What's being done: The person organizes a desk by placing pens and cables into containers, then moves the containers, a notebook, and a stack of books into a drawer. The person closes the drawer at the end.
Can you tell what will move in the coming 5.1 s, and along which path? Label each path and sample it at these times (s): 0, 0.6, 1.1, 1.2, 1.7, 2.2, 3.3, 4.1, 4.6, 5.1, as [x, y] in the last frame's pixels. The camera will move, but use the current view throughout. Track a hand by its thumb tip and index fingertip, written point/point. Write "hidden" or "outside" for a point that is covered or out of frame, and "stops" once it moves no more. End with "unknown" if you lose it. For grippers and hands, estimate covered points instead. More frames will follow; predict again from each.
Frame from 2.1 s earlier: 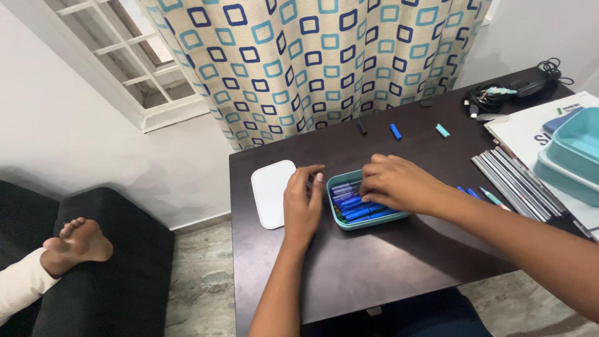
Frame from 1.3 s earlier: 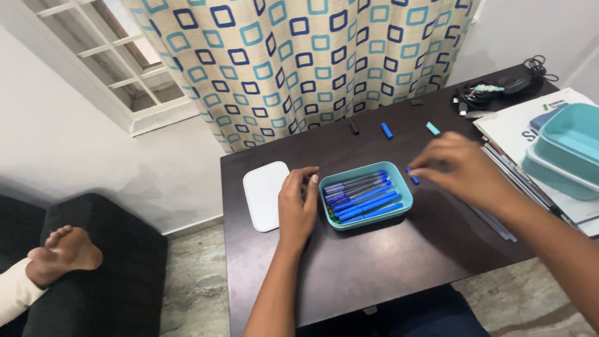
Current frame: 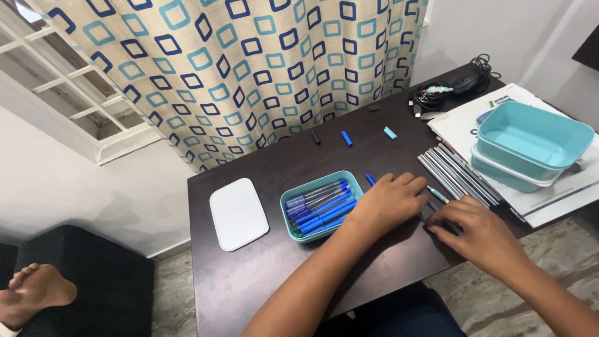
clear pen with blue cap: [421, 215] [331, 202] [321, 203] [322, 203] hidden hidden hidden hidden hidden hidden
clear pen with blue cap: [444, 216] [430, 211] [406, 199] [392, 188] [320, 210] [321, 209] hidden hidden hidden hidden
dark blue pen cap: [371, 180] [371, 180] [371, 180] [371, 180] [371, 180] [371, 180] [296, 195] [290, 199] [290, 199] hidden
bright blue pen cap: [346, 139] [346, 139] [346, 139] [346, 139] [346, 139] [346, 139] [346, 139] [343, 140] [327, 139] [305, 193]
left hand: [414, 205]/[418, 202] [315, 204]/[312, 200] [313, 213]/[305, 207] [307, 206]/[299, 199] [287, 191]/[284, 186] [283, 191]/[280, 186] [272, 188]/[278, 188] [273, 189]/[278, 188] stops
right hand: [428, 232]/[431, 220] [433, 221]/[440, 211] [410, 209]/[413, 198] [403, 200]/[403, 189] [332, 213]/[325, 206] [344, 181]/[339, 172] [307, 199]/[309, 191] [339, 147]/[342, 138] [333, 146]/[332, 137] [315, 198]/[312, 193]

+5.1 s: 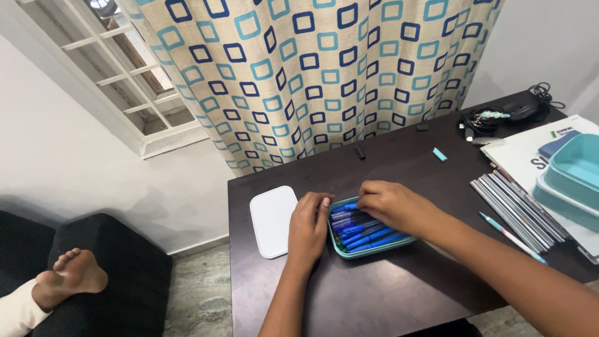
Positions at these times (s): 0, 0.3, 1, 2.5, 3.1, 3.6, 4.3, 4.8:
white container lid: [274, 221] [274, 221] [274, 221] [274, 221] [274, 221] [282, 220] [370, 223] [372, 224]
light turquoise pen cap: [439, 154] [439, 154] [397, 168] [378, 204] [378, 204] [378, 204] hidden hidden
black pen cap: [359, 152] [359, 152] [359, 152] [363, 156] [363, 205] hidden hidden hidden
left hand: [327, 199]/[331, 199] [327, 199]/[330, 200] [328, 199]/[331, 200] [352, 156]/[356, 150] [364, 224]/[365, 211] [297, 241]/[255, 201] [350, 250]/[364, 221] [381, 263]/[375, 219]
right hand: [362, 212]/[359, 206] [383, 178]/[385, 172] [404, 174]/[400, 165] [389, 148]/[395, 167] [388, 149]/[395, 167] [387, 147]/[394, 164] [385, 152]/[392, 168] [380, 155]/[387, 170]

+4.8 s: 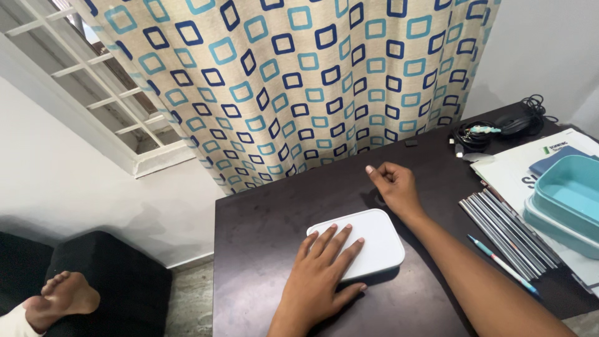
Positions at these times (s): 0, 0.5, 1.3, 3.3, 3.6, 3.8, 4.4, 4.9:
teal pen container: [358, 253] [359, 263] [344, 256] [255, 232] stops
white container lid: [356, 245] [357, 253] [345, 250] [251, 226] stops
open teal container: [570, 191] [570, 191] [570, 191] hidden [417, 195] [384, 205] [386, 202] [386, 199]
left hand: [365, 286]/[359, 240] [367, 300]/[361, 244] [354, 277]/[333, 234] [272, 242]/[232, 226] [359, 248]/[335, 196] [386, 233]/[350, 168] [384, 240]/[361, 179] [385, 236]/[360, 176]
right hand: [368, 170]/[375, 185] [347, 218]/[354, 217] [354, 241]/[359, 209] unknown

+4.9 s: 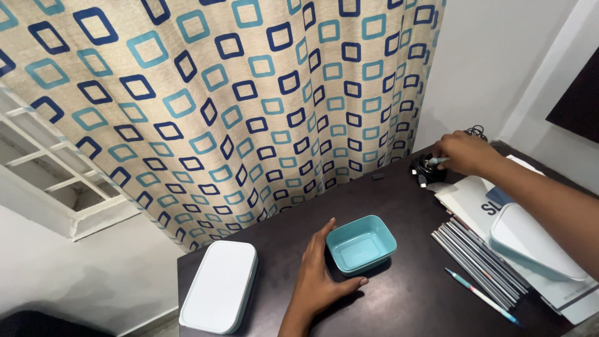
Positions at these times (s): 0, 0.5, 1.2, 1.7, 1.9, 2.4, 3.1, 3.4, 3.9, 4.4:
open teal container: [361, 245] [360, 246] [361, 245] [362, 245] [362, 247] [363, 246] [354, 250] [356, 248] [371, 253] [371, 253]
white and mint keychain: [436, 161] [438, 160] [385, 200] stops
coiled black USB cable: [431, 171] [431, 171] [431, 171] [434, 168] [435, 169] [448, 154] [345, 257] [349, 258] stops
left hand: [365, 284]/[331, 219] [363, 285]/[330, 219] [365, 285]/[331, 219] [368, 287]/[333, 221] [368, 288]/[333, 221] [367, 285]/[333, 222] [359, 279]/[321, 214] [360, 280]/[323, 215] [377, 231]/[362, 196] [406, 199]/[402, 168]
right hand: [442, 168]/[437, 156] [449, 162]/[441, 155] [394, 189]/[387, 183] [446, 175]/[443, 164] [447, 171]/[446, 164] [460, 156]/[456, 157] [359, 254]/[351, 249] [361, 259]/[356, 257] [438, 181]/[441, 174] [438, 184]/[437, 171]

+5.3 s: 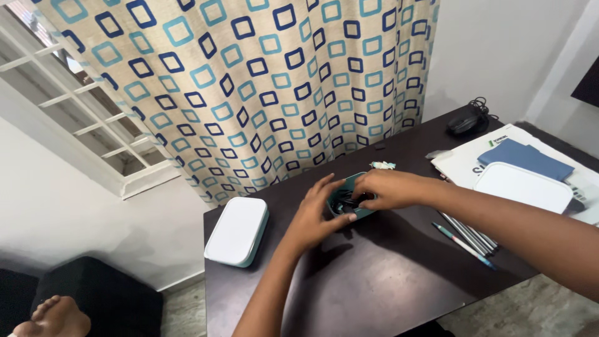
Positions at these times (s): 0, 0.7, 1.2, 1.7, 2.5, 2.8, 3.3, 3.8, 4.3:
white and mint keychain: [382, 166] [382, 166] [382, 166] [378, 164] [326, 200] stops
small flat black piece: [379, 146] [379, 146] [379, 146] [379, 146] [379, 146] [379, 146] [379, 146] [352, 164] hidden
left hand: [353, 220]/[342, 181] [348, 224]/[336, 211] [347, 229]/[336, 219] [350, 230]/[337, 219] [345, 229]/[311, 186] [345, 230]/[311, 187] [345, 229]/[312, 187] [346, 227]/[313, 185] [344, 232]/[331, 208]
right hand: [364, 208]/[355, 201] [348, 208]/[349, 198] [359, 149]/[362, 151] [380, 173]/[378, 160] [338, 201]/[336, 197] [342, 182]/[334, 179] [384, 156]/[379, 147] [355, 165]/[351, 162] [371, 193]/[370, 186]

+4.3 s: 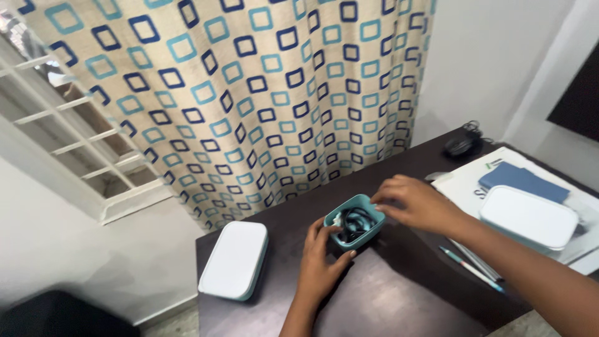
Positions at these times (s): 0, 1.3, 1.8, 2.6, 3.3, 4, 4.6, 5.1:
open teal container: [355, 222] [273, 215] [222, 253] [224, 247] stops
teal container with white lid: [528, 220] [528, 220] [526, 221] [401, 230] [329, 258] [321, 260] [318, 253] [318, 253]
dark wooden desk drawer: hidden hidden hidden hidden [509, 334] [492, 334] [499, 335] [506, 336]
left hand: [354, 254]/[339, 229] [288, 240]/[258, 219] [245, 271]/[204, 255] [385, 263]/[372, 176] [343, 271]/[321, 231] [345, 283]/[347, 261] [392, 309]/[393, 303] [386, 314]/[390, 307]
right hand: [379, 212]/[377, 205] [461, 159]/[458, 129] [509, 230]/[514, 184] [411, 252]/[404, 186] outside/[511, 330] [490, 328]/[478, 316] [506, 334]/[490, 321] outside

